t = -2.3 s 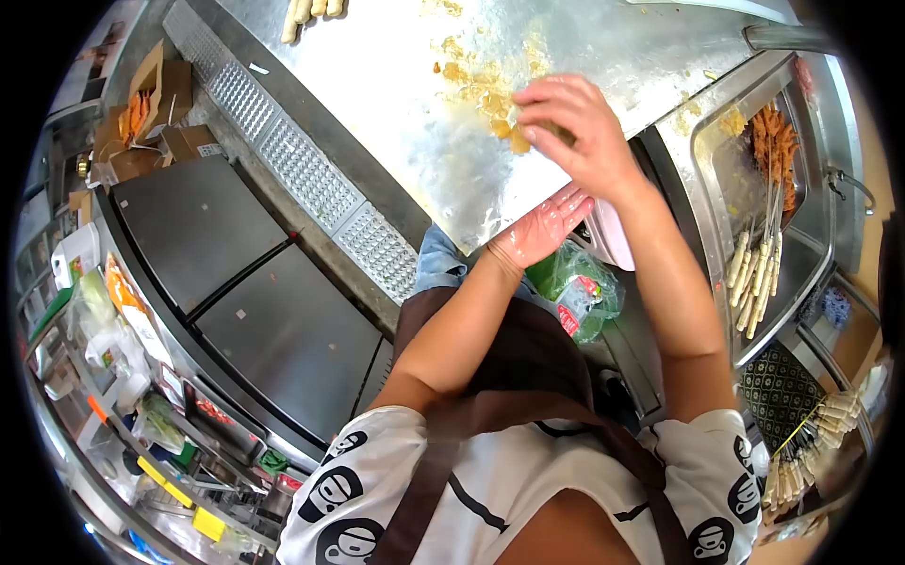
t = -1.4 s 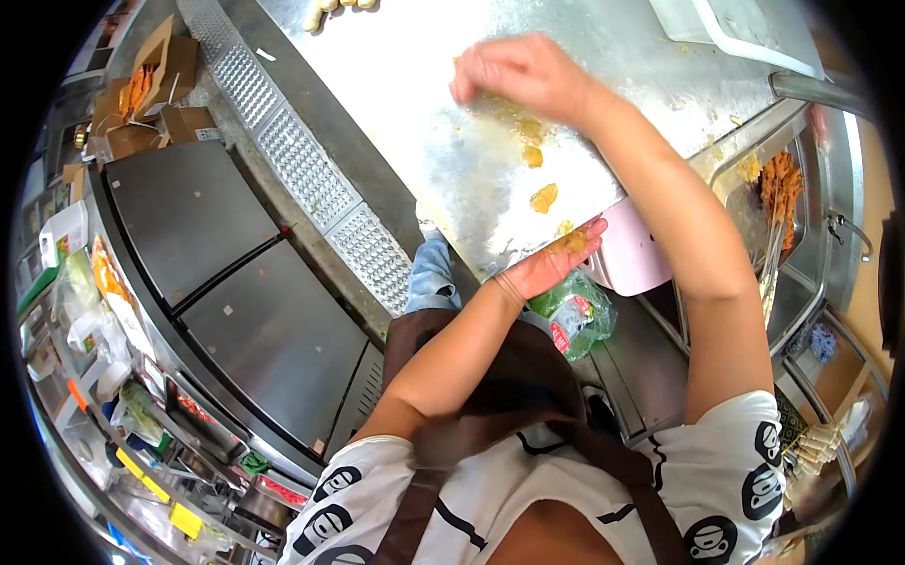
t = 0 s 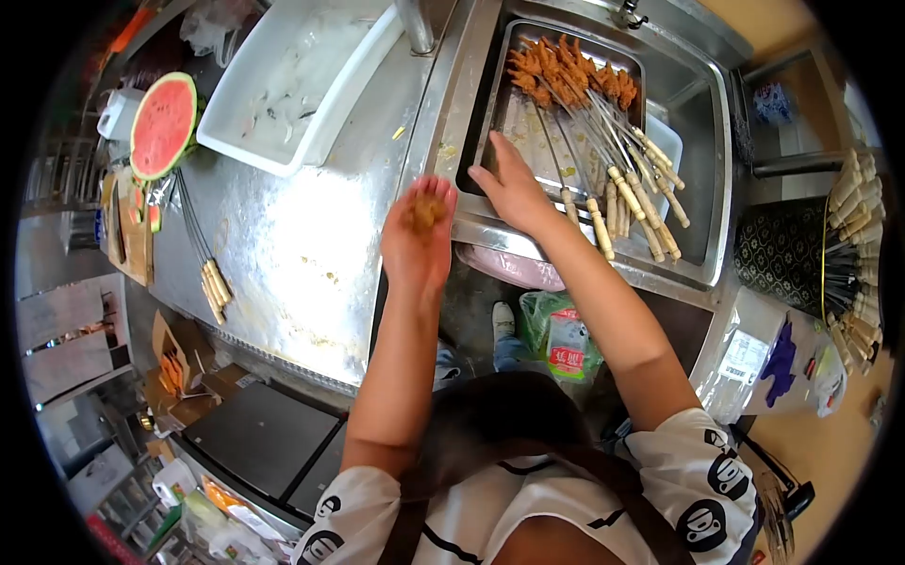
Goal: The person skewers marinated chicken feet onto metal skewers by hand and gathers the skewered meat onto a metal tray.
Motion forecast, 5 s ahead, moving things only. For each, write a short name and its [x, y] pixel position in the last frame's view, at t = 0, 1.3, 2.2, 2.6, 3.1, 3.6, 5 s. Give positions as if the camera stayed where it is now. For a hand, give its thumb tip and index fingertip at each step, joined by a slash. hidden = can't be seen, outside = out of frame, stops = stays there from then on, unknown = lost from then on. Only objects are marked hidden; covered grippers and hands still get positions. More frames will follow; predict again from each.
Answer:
stainless steel tray: [570, 127] [570, 127] [570, 127] [570, 127] [561, 115] [651, 130] [711, 111]
bunch of chicken feet skewers: [594, 124] [589, 107] [496, 91] [442, 115] [409, 117] [402, 111] [316, 177]
yellow food scraps: [424, 213] [574, 121] [574, 121] [574, 121] [529, 152] [575, 163] [546, 121]
left hand: [413, 191]/[424, 176] [587, 92]/[599, 104] [509, 121]/[502, 114] [450, 154]/[446, 149] [421, 154]/[416, 153] [411, 150]/[406, 149] [325, 219]/[321, 211]
right hand: [476, 170]/[501, 135] [604, 87]/[591, 116] [642, 128]/[666, 114] [607, 30]/[617, 12] [618, 149]/[616, 154] [708, 170]/[706, 168] [755, 168]/[765, 137]

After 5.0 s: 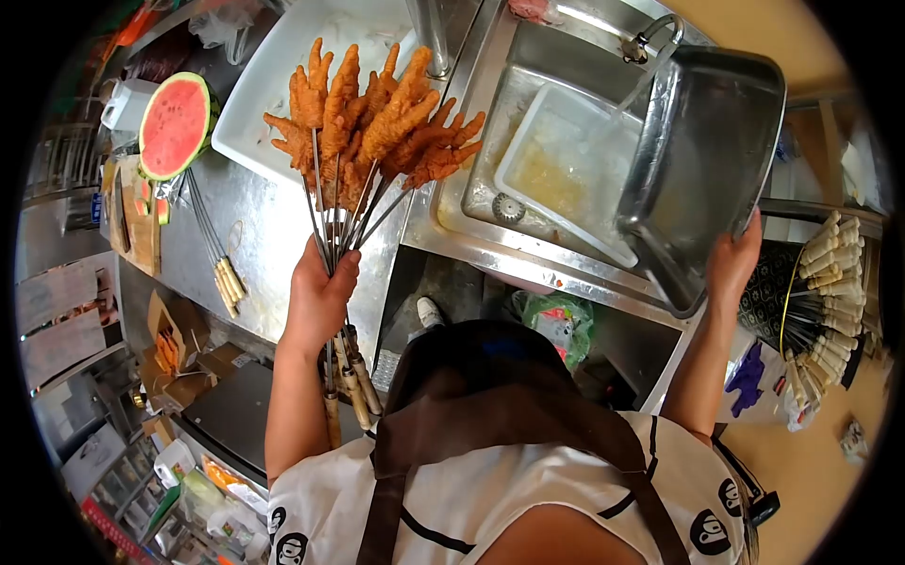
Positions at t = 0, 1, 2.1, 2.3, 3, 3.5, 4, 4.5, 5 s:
stainless steel tray: [700, 172] [434, 238] [419, 219] [419, 219] [419, 219] [419, 219] [419, 219] [433, 180] [418, 240]
bunch of chicken feet skewers: [344, 212] [203, 319] [373, 236] [375, 240] [392, 251] [407, 272] [428, 251] [442, 255] [432, 282]
left hand: [354, 254]/[350, 246] [226, 343]/[225, 344] [384, 276]/[378, 274] [393, 274]/[384, 275] [417, 268]/[416, 274] [411, 266]/[434, 264] [415, 244]/[399, 241] [429, 278]/[416, 263] [382, 367]/[380, 348]
right hand: [732, 227]/[747, 200] [482, 305]/[492, 286] [631, 66]/[646, 53] [641, 51]/[648, 56] [588, 196]/[606, 175] [468, 294]/[441, 281] [488, 218]/[503, 174] [527, 190]/[524, 193] [520, 239]/[516, 236]

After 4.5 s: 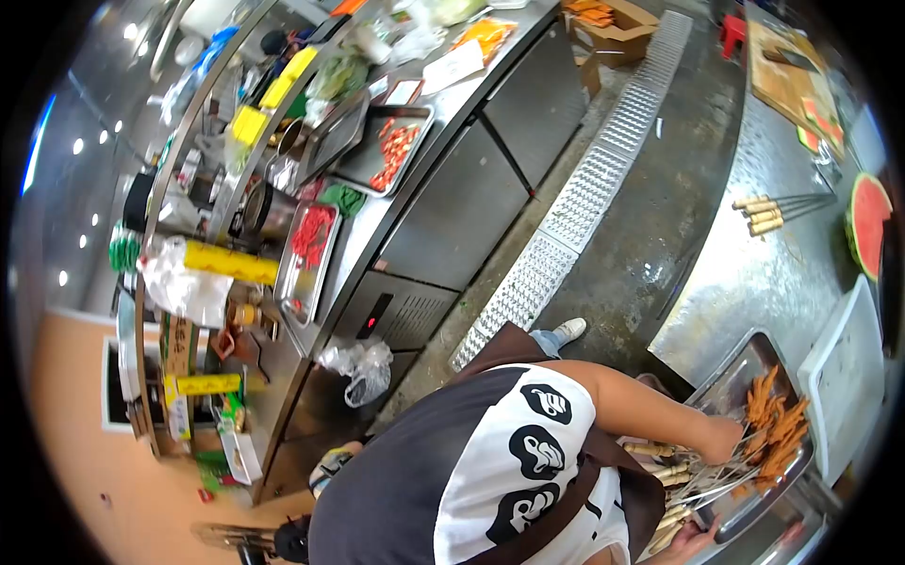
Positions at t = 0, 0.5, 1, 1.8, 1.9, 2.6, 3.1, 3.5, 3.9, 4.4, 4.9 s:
stainless steel tray: [745, 435] [733, 436] [726, 407] [688, 210] [701, 227] [759, 267] [746, 282] [749, 281] [760, 270] [753, 255] [746, 224]
bunch of chicken feet skewers: [728, 469] [718, 459] [700, 433] [663, 191] [672, 204] [745, 255] [740, 265] [747, 263] [745, 267] [745, 279] [734, 243]
small bunch of empty wooden-handled skewers: [782, 209] [782, 209] [782, 209] [782, 209] [782, 209] [782, 209] [798, 208] [789, 165] [802, 169] outside hidden
left hand: [719, 453]/[726, 438] [689, 405]/[689, 390] [663, 353]/[661, 348] [605, 139]/[606, 149] [624, 150]/[625, 164] [689, 187]/[697, 209] [684, 258]/[688, 258] [689, 249]/[690, 254] [710, 215]/[704, 229] [691, 171]/[693, 198] [638, 156]/[637, 167]
right hand: [717, 516]/[712, 508] [701, 513]/[698, 505] [685, 506]/[684, 495] [701, 294]/[703, 289] [707, 309]/[709, 304] [786, 382]/[788, 392] [789, 198]/[807, 214] [799, 154]/[801, 157] [827, 120]/[823, 131] outside outside

